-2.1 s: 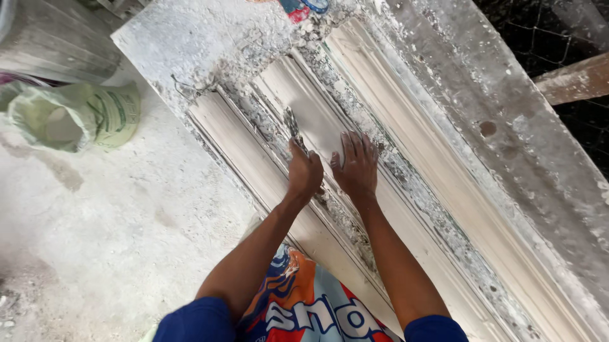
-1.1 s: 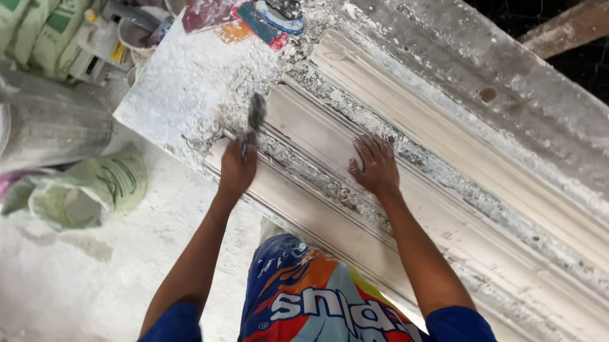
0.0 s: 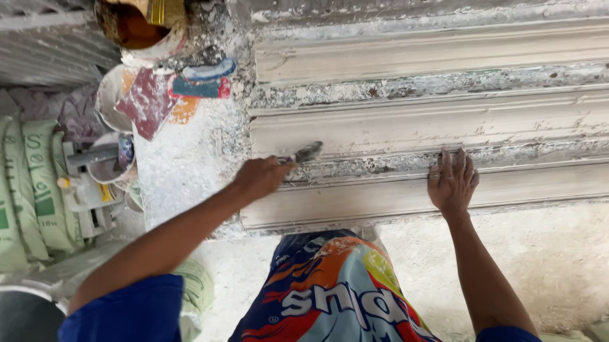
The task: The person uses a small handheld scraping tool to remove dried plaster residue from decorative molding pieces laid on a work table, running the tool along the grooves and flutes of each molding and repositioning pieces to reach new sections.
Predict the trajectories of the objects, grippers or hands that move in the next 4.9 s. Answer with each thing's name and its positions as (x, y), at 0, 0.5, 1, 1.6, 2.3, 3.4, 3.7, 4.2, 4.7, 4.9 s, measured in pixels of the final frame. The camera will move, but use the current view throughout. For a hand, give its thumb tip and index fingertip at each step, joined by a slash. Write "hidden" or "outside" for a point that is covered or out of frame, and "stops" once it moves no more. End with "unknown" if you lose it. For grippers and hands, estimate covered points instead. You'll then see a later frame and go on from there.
small metal scraper with dark handle: (300, 156) (343, 151) (379, 149) (359, 151) (417, 141) outside outside outside outside outside
left hand: (275, 172)/(287, 166) (329, 167)/(337, 161) (366, 166)/(368, 165) (344, 169)/(354, 160) (401, 159)/(411, 147) (601, 139)/(592, 139) (605, 143)/(596, 143) outside outside outside
right hand: (435, 166)/(446, 148) (435, 166)/(445, 149) (444, 169)/(451, 157) (438, 176)/(445, 163) (565, 153)/(578, 140) (580, 173)/(590, 165) outside outside outside outside

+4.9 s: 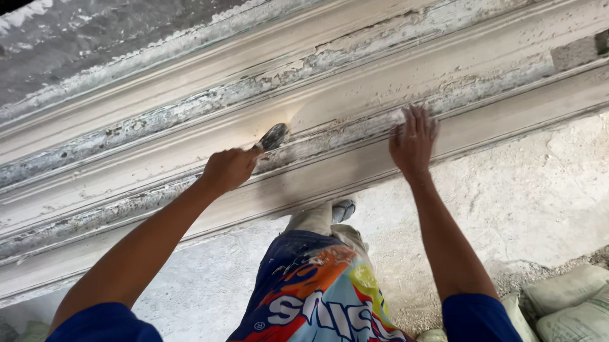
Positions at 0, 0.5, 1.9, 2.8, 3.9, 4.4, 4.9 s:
small metal scraper with dark handle: (268, 142) (337, 123) (451, 88) (510, 66) (578, 49) (394, 119) (251, 228)
left hand: (255, 159)/(263, 150) (323, 146)/(333, 135) (436, 113)/(443, 104) (503, 87)/(508, 80) (562, 72)/(575, 58) (401, 142)/(383, 128) (268, 238)/(248, 236)
right hand: (394, 124)/(405, 107) (416, 127)/(424, 110) (550, 65)/(565, 42) (565, 63)/(580, 42) (577, 64)/(582, 52) (555, 54)/(550, 44) (297, 146)/(291, 145)

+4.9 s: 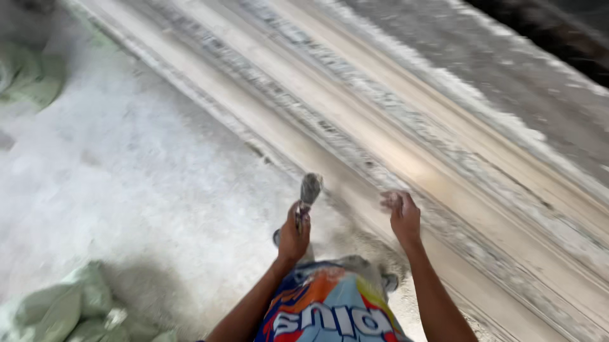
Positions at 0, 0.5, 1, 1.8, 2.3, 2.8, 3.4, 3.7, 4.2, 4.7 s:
small metal scraper with dark handle: (306, 198) (201, 156) (154, 68) outside outside outside outside outside outside outside
left hand: (307, 217)/(298, 199) (205, 170)/(198, 162) (162, 79)/(166, 84) outside outside outside outside outside outside outside
right hand: (394, 195)/(389, 189) (286, 115)/(290, 97) (189, 37)/(192, 33) outside outside outside outside outside outside outside

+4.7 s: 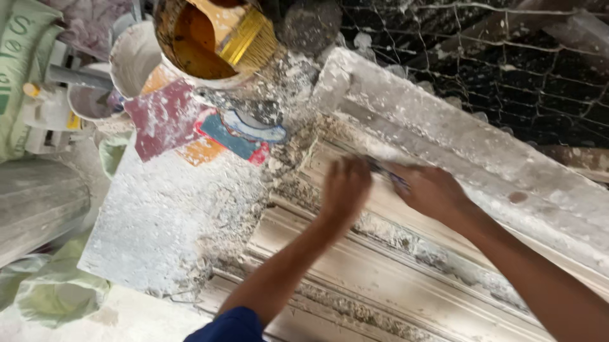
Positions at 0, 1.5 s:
left hand: (351, 166)/(348, 155) (363, 156)/(356, 144)
right hand: (382, 178)/(370, 154) (487, 285)/(504, 273)

